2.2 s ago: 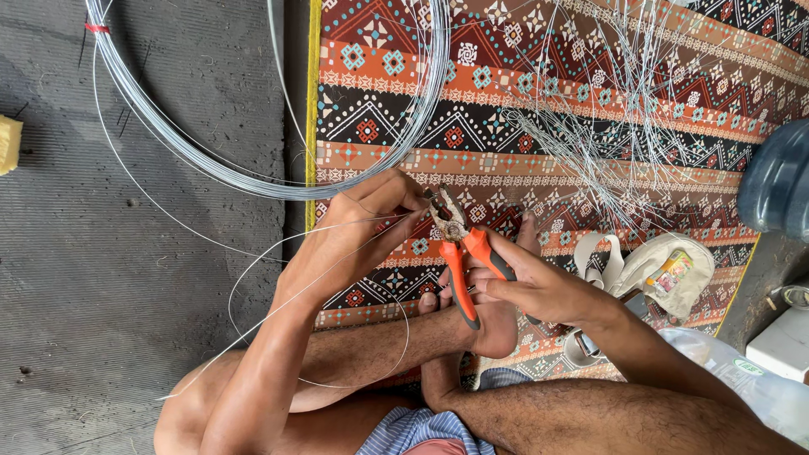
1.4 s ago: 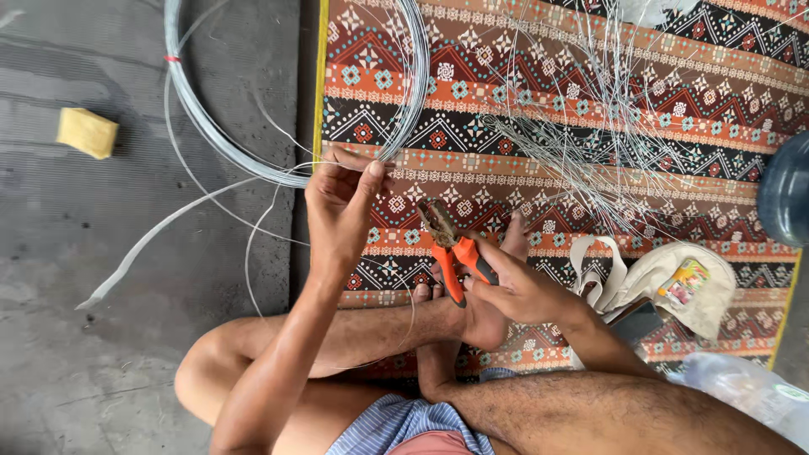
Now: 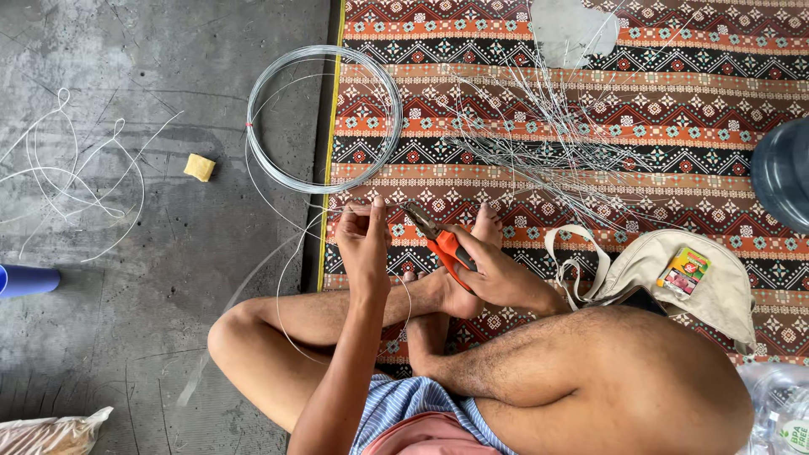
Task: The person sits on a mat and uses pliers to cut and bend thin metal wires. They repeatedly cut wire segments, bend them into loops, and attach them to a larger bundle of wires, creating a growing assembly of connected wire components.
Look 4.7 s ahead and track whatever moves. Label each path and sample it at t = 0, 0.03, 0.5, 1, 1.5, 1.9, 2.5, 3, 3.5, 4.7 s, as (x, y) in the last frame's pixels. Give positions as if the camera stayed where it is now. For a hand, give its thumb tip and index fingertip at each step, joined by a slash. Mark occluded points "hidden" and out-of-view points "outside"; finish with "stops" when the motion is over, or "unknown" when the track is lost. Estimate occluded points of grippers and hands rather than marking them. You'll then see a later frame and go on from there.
orange-handled pliers: (440, 241) (440, 241) (438, 244) (433, 238) (427, 236) (438, 223) (397, 214) (407, 238) (404, 250) (404, 247)
thin wire strands with hooked end: (331, 211) (331, 211) (325, 224) (363, 219) (369, 215) (344, 196) (362, 233) (368, 241) (344, 219) (357, 215)
left hand: (377, 199)/(375, 218) (378, 199)/(376, 218) (392, 229)/(390, 235) (371, 209)/(372, 206) (383, 211)/(383, 217) (342, 198)/(343, 201) (350, 228)/(349, 229) (352, 244)/(356, 254) (336, 220)/(331, 225) (345, 233)/(355, 220)
right hand: (450, 264)/(444, 225) (450, 264)/(443, 225) (447, 268)/(433, 240) (445, 266)/(431, 226) (442, 263)/(433, 223) (448, 253)/(432, 221) (417, 250)/(395, 216) (426, 259)/(405, 228) (426, 275)/(402, 247) (420, 274)/(397, 253)

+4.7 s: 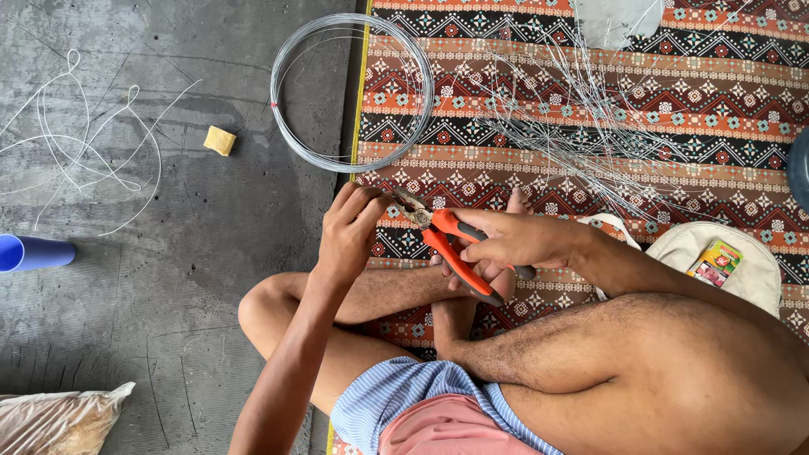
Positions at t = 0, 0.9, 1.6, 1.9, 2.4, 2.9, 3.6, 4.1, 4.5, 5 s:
orange-handled pliers: (437, 226) (433, 226) (430, 226) (428, 227) (427, 227) (423, 221) (482, 233) (529, 271) stops
thin wire strands with hooked end: (389, 192) (390, 192) (389, 192) (388, 191) (390, 188) (387, 176) (367, 155) (400, 147) (377, 141) (377, 94)
left hand: (376, 210)/(388, 197) (373, 208)/(384, 197) (386, 189)/(377, 198) (389, 189)/(375, 203) (388, 188)/(380, 203) (385, 179)/(385, 193) (328, 148)/(334, 163) (320, 127)/(321, 134) (355, 129)/(348, 121) (364, 61)/(359, 48)
right hand: (455, 254)/(429, 232) (451, 254)/(432, 240) (444, 249)/(426, 235) (446, 254)/(426, 231) (447, 250)/(426, 230) (447, 250)/(426, 229) (506, 265)/(483, 249) (587, 320)/(558, 302) (650, 349)/(612, 322) outside/(762, 324)

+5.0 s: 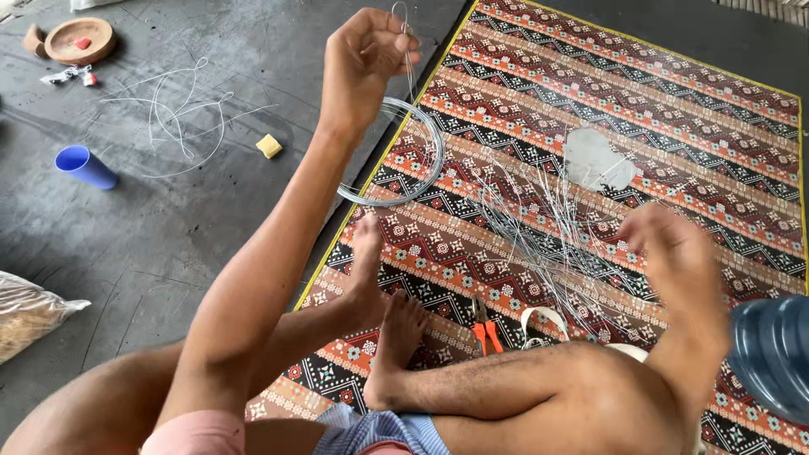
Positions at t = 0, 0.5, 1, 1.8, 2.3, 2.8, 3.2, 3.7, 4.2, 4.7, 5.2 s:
orange-handled pliers: (485, 330) (485, 330) (485, 330) (485, 330) (485, 330) (485, 330) (485, 330) (485, 330) (486, 280) (383, 194) (379, 205)
thin wire strands with hooked end: (408, 63) (377, 4) (230, 35) (267, 17) (269, 118) (323, 83) (343, 93) (370, 109) (370, 117) (370, 124) (372, 136)
left hand: (408, 39)/(408, 34) (380, 1)/(371, 8) (211, 19)/(211, 27) (179, 1)/(189, 6) (281, 69)/(281, 55) (306, 81)/(313, 91) (340, 97)/(340, 100) (360, 101)/(362, 104) (407, 108)/(401, 116) (360, 123)/(360, 129) (361, 137)/(361, 142)
right hand: (604, 239)/(579, 210) outside/(380, 27) (247, 40)/(262, 60) (346, 32)/(353, 47) (342, 88)/(351, 95) (338, 77)/(350, 85) (345, 86)/(350, 89) (465, 309)/(489, 273) (473, 256)/(473, 252) (377, 164)/(375, 158) (373, 180)/(369, 172)

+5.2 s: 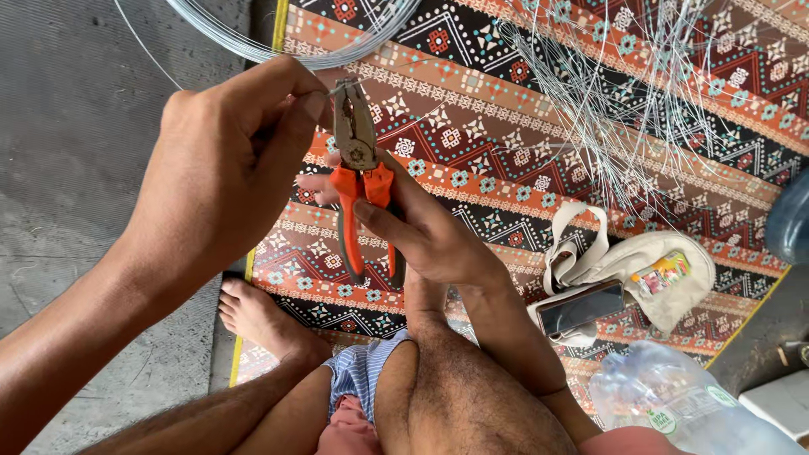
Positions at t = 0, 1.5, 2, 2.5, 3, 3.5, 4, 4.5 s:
orange-handled pliers: (362, 181) (334, 180) (347, 171) (346, 166) (324, 150) (323, 136) stops
thin wire strands with hooked end: (334, 91) (310, 103) (341, 101) (303, 63) (254, 56) (271, 52) stops
left hand: (307, 109)/(309, 114) (292, 118)/(292, 129) (321, 120)/(319, 128) (270, 90)/(278, 93) (222, 73)/(235, 52) (244, 77)/(257, 73) (239, 74)/(258, 75) (244, 81)/(263, 81)
right hand: (362, 213)/(338, 154) (336, 212)/(334, 168) (346, 197)/(344, 135) (340, 194)/(343, 149) (307, 181)/(297, 115) (314, 162)/(298, 98) (315, 169)/(293, 96) (320, 166)/(299, 108)

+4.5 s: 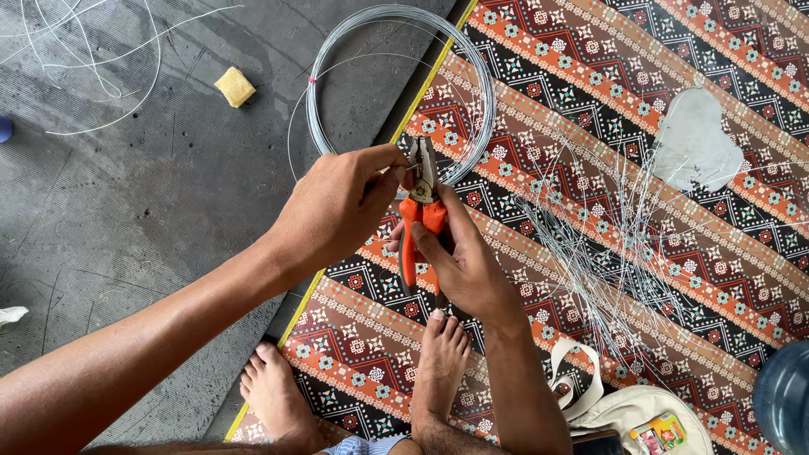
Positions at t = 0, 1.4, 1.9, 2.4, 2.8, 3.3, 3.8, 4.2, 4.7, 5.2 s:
orange-handled pliers: (422, 212) (424, 241) (364, 329) (374, 311) stops
thin wire strands with hooked end: (411, 167) (297, 204) (282, 194) (277, 192) (368, 240) (535, 186) hidden hidden hidden hidden
thin wavy wire strand: (152, 40) (152, 40) (152, 40) (152, 40) (152, 40) (152, 40) (152, 40) (152, 40) (175, 11) (170, 0)
thin wire with small loop: (158, 57) (158, 57) (158, 57) (158, 57) (158, 57) (158, 57) (158, 57) (158, 57) (158, 57) outside
left hand: (400, 175)/(403, 178) (417, 210)/(413, 203) (404, 202)/(398, 200) (394, 220)/(400, 207) (443, 308)/(452, 301) (398, 278)/(430, 255) (198, 90)/(195, 66) (154, 24)/outside (166, 14)/(156, 2) (166, 24)/(168, 11)
right hand: (414, 225)/(407, 197) (408, 238)/(406, 227) (353, 336)/(368, 330) (445, 339)/(442, 318) (382, 276)/(381, 252) (519, 189)/(514, 180) (541, 266)/(538, 262) (425, 286)/(426, 285) (435, 279)/(435, 282) (425, 259)/(425, 260)

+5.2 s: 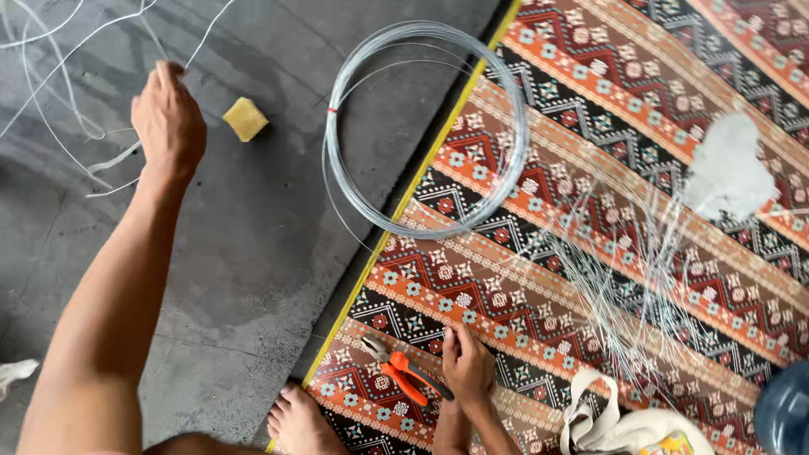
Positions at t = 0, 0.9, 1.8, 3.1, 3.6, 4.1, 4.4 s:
thin wavy wire strand: (185, 68) (320, 173) (349, 197) (303, 107) (627, 200) (210, 122) (394, 161)
thin wire with small loop: (148, 6) (264, 140) (286, 121) (324, 249) outside stops
left hand: (179, 92)/(181, 78) (346, 183)/(341, 188) (352, 224)/(354, 218) (320, 148)/(336, 160) unknown
right hand: (451, 329)/(450, 327) (538, 308)/(522, 308) (600, 263)/(614, 248) (552, 173)/(542, 185) (679, 353)/(632, 381) (622, 382)/(570, 385) (729, 334)/(667, 345)

